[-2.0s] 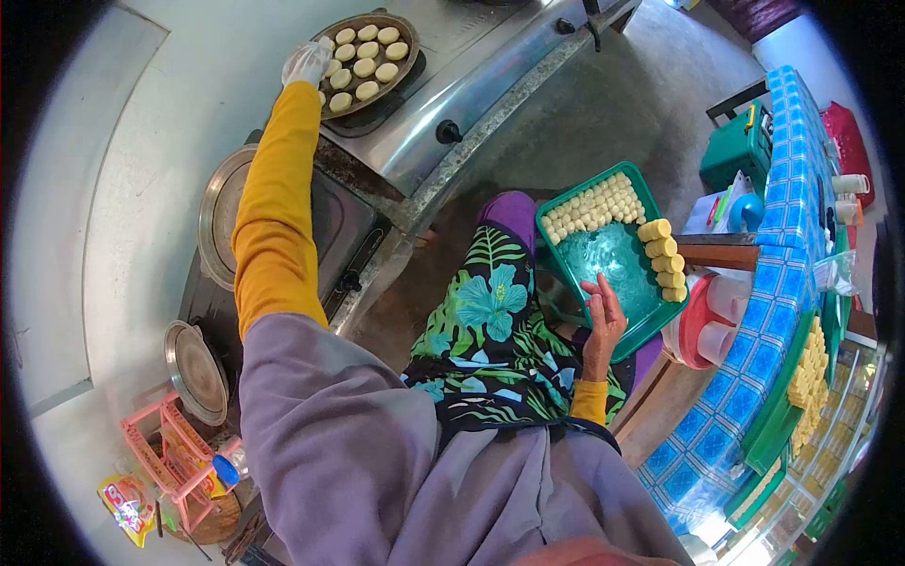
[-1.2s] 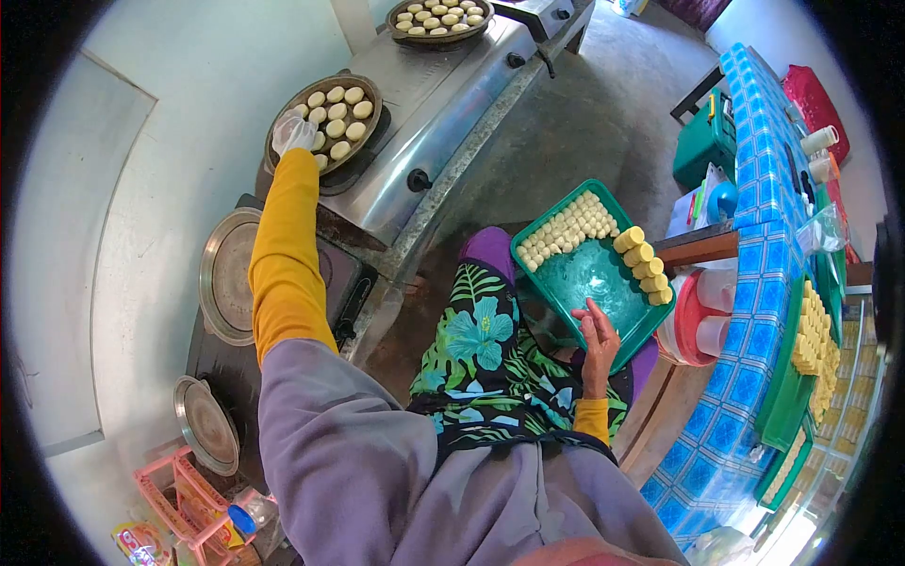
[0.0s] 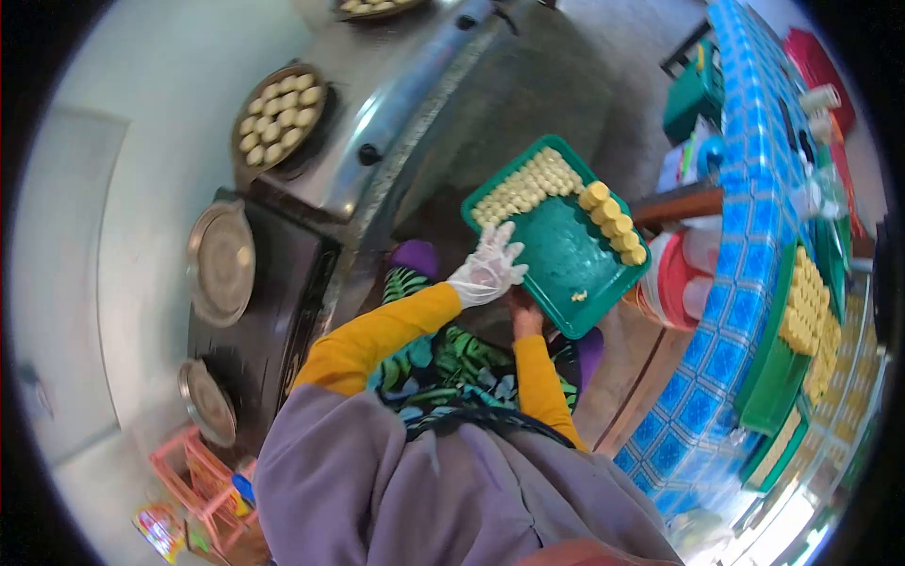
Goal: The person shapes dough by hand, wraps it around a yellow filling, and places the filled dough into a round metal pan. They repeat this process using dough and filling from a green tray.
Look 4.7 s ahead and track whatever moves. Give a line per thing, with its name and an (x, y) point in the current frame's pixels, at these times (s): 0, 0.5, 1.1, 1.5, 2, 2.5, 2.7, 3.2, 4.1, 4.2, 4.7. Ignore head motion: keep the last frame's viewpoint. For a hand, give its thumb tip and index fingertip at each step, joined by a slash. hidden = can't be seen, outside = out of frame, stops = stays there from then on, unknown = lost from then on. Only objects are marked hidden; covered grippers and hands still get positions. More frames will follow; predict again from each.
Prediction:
green plastic tray: (557, 235) (553, 239) (524, 280) (522, 280) (508, 312) stops
pale dough piece: hidden hidden hidden hidden (501, 304) (495, 295) (504, 328) stops
left hand: (517, 275)/(521, 262) (512, 281)/(520, 276) (473, 359)/(475, 353) (469, 366)/(465, 360) (414, 336)/(423, 326) (412, 332)/(417, 323) (464, 350)/(467, 326) (502, 356)/(508, 328) (508, 352)/(514, 319) (508, 351)/(513, 318) (496, 353)/(508, 329)
right hand: (537, 281)/(531, 269) (537, 282)/(536, 279) (498, 323)/(498, 314) (502, 333)/(498, 325) (499, 311)/(499, 304) (495, 296)/(500, 296) (506, 329)/(509, 328) (519, 315)/(513, 297) (526, 344)/(516, 322) (529, 344)/(517, 320) (524, 355)/(513, 330)

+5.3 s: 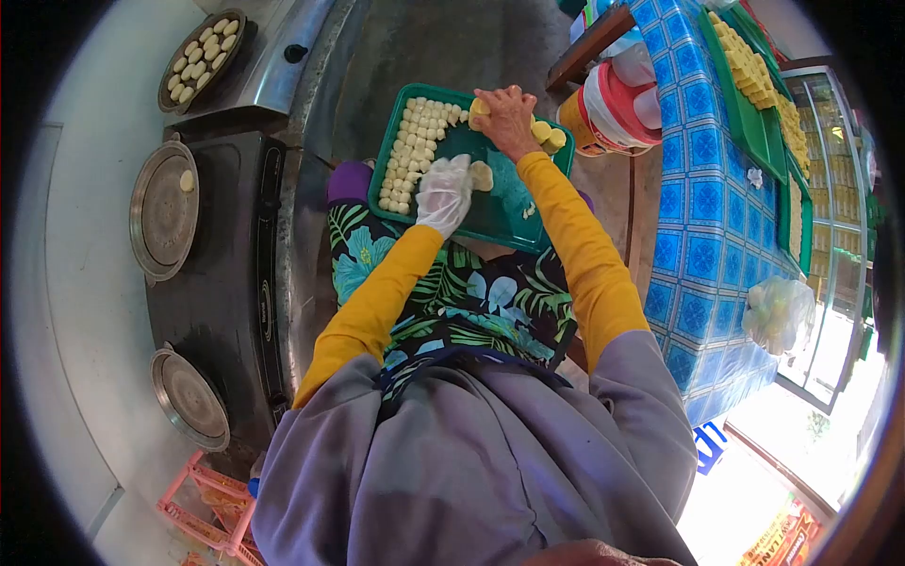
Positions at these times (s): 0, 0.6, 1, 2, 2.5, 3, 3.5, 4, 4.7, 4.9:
yellow filling disc: (479, 106) (492, 169) (503, 171) (514, 177) (485, 172) (479, 169) (478, 171) (484, 178) (474, 167) (481, 168)
left hand: (477, 174)/(466, 161) (478, 172)/(468, 179) (477, 170)/(463, 165) (502, 200)/(492, 164) (476, 169)/(464, 175) (470, 165)/(469, 166) (465, 171)/(461, 184) (477, 160)/(480, 160) (475, 166)/(468, 157) (478, 171)/(476, 164)
right hand: (475, 114)/(474, 89) (488, 178)/(492, 143) (500, 179)/(511, 145) (508, 186)/(524, 155) (488, 175)/(489, 150) (480, 170)/(487, 162) (483, 168)/(485, 164) (491, 165)/(487, 164) (489, 177)/(490, 169) (494, 197)/(488, 177)

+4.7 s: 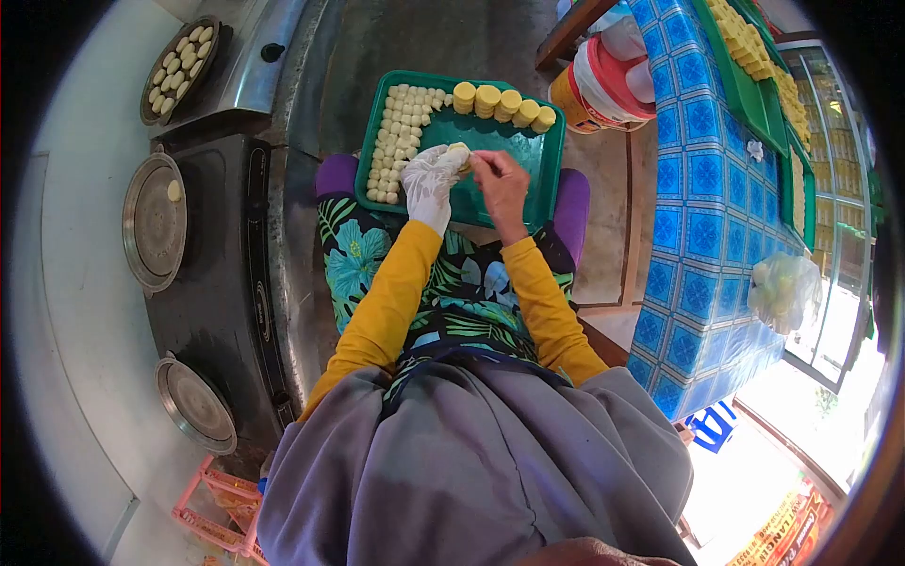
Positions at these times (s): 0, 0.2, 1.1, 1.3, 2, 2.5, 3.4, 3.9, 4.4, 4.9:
pale dough piece: (460, 158) (467, 157) (483, 188) (488, 189) (484, 187) (483, 186) (478, 198) (479, 210) (482, 206) (486, 194)
left hand: (460, 150)/(453, 141) (463, 154)/(462, 147) (486, 195)/(487, 145) (489, 194)/(486, 149) (482, 172)/(483, 146) (480, 176)/(478, 153) (470, 190)/(478, 156) (476, 198)/(484, 169) (482, 181)/(482, 169) (479, 176)/(482, 164)
right hand: (476, 160)/(476, 152) (482, 180)/(474, 160) (496, 183)/(490, 176) (497, 181)/(487, 176) (511, 181)/(487, 163) (534, 169)/(482, 161) (493, 180)/(480, 172) (486, 183)/(475, 189) (503, 202)/(493, 169) (530, 204)/(504, 174)

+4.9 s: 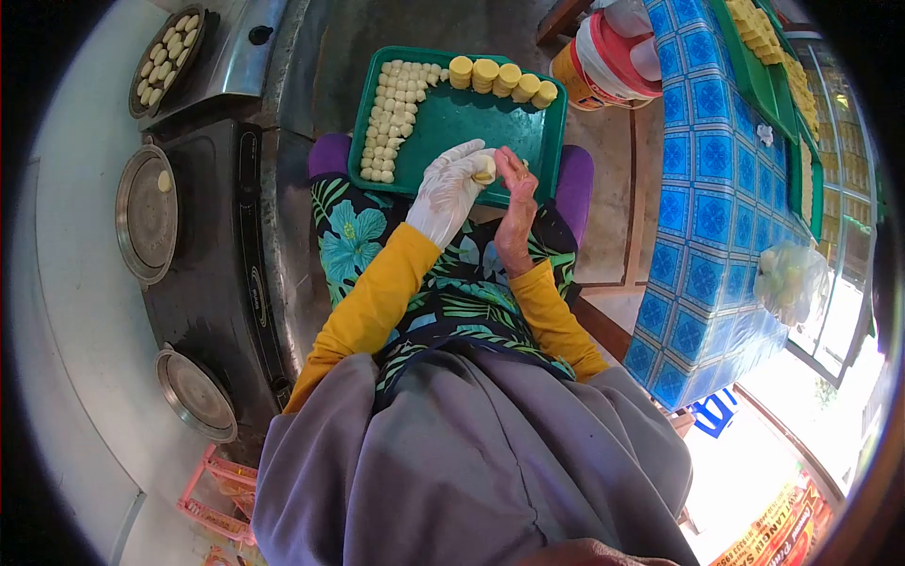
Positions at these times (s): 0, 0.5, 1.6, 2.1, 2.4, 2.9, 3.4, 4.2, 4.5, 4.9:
pale dough piece: (484, 171) (489, 171) (496, 166) (494, 163) (493, 158) (480, 161) (482, 152) (477, 158) (445, 171) (145, 222)
left hand: (475, 152)/(480, 139) (484, 176)/(485, 157) (485, 157)/(493, 151) (477, 152)/(483, 141) (484, 153)/(489, 139) (462, 131)/(492, 123) (458, 133)/(476, 124) (454, 143)/(468, 133) (423, 160)/(437, 144) (134, 225)/(140, 215)
right hand: (529, 181)/(502, 150) (506, 166)/(498, 153) (507, 173)/(504, 150) (503, 165)/(504, 150) (509, 157)/(505, 147) (482, 184)/(478, 163) (508, 157)/(531, 111) (490, 153)/(510, 127) (457, 148)/(461, 125) (451, 152)/(434, 146)

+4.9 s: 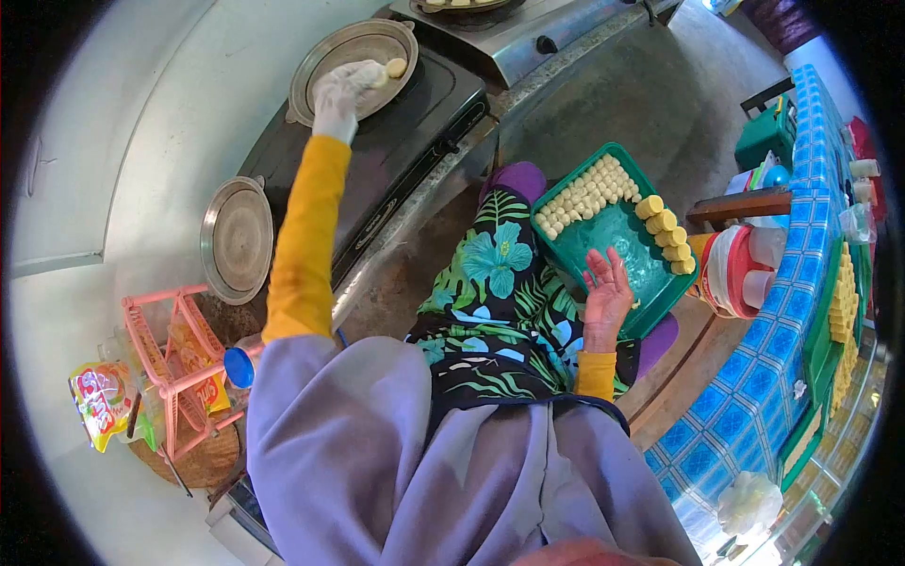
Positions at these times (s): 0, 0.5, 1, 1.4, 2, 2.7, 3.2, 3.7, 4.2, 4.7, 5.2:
pale dough piece: (371, 78) (380, 89) (379, 90) (412, 58) (625, 208) (620, 231) (613, 221) (416, 51) (380, 90) stops
left hand: (368, 70)/(375, 68) (371, 66)/(354, 79) (399, 60)/(393, 51) (414, 44)/(418, 40) (625, 198)/(633, 188) (627, 223)/(635, 212) (616, 211)/(624, 203) (408, 41)/(417, 31) (394, 62)/(390, 58) (384, 41)/(384, 49) (394, 61)/(398, 39)
right hand: (622, 261)/(609, 245) (611, 264)/(601, 254) (610, 267)/(601, 258) (610, 255)/(603, 245) (635, 231)/(649, 206) (644, 226)/(638, 214) (637, 220)/(630, 210) (646, 250)/(619, 233) (630, 253)/(606, 242) (621, 255)/(601, 247) (604, 251)/(607, 246)

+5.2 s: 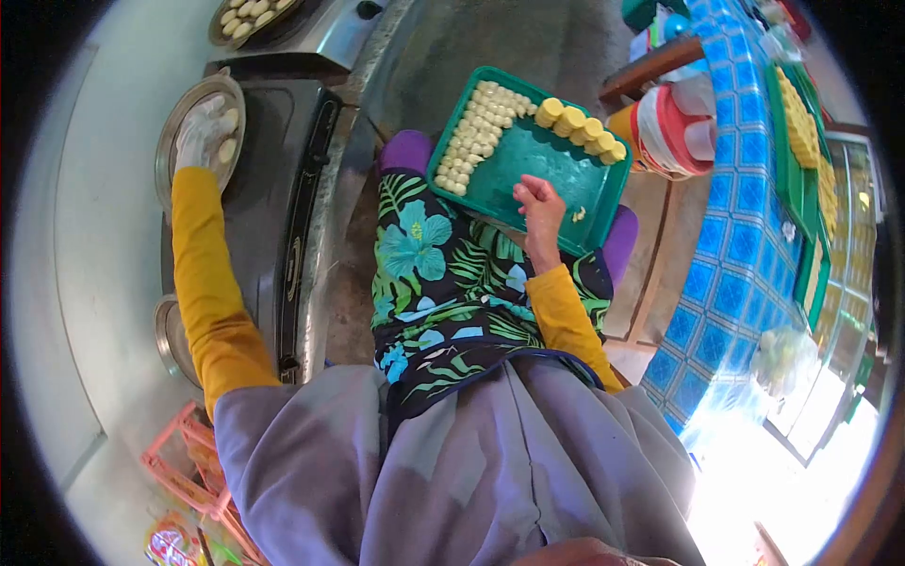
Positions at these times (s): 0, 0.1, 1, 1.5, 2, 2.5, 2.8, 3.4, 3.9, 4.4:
pale dough piece: hidden hidden (522, 133) (533, 162) (542, 183) stops
left hand: (227, 113)/(222, 91) (228, 115)/(219, 96) (493, 182)/(491, 165) (497, 185)/(491, 166) (548, 206)/(548, 172) (530, 198)/(524, 196) (529, 198)/(524, 193) (544, 208)/(548, 167) (517, 192)/(513, 172) (537, 202)/(534, 163)
right hand: (519, 181)/(521, 174) (518, 176)/(523, 162) (523, 136)/(526, 131) (536, 161)/(539, 162) (566, 161)/(561, 137) (533, 137)/(514, 117) (528, 144)/(514, 122) (550, 204)/(542, 172) (533, 197)/(526, 171) (549, 201)/(544, 174)

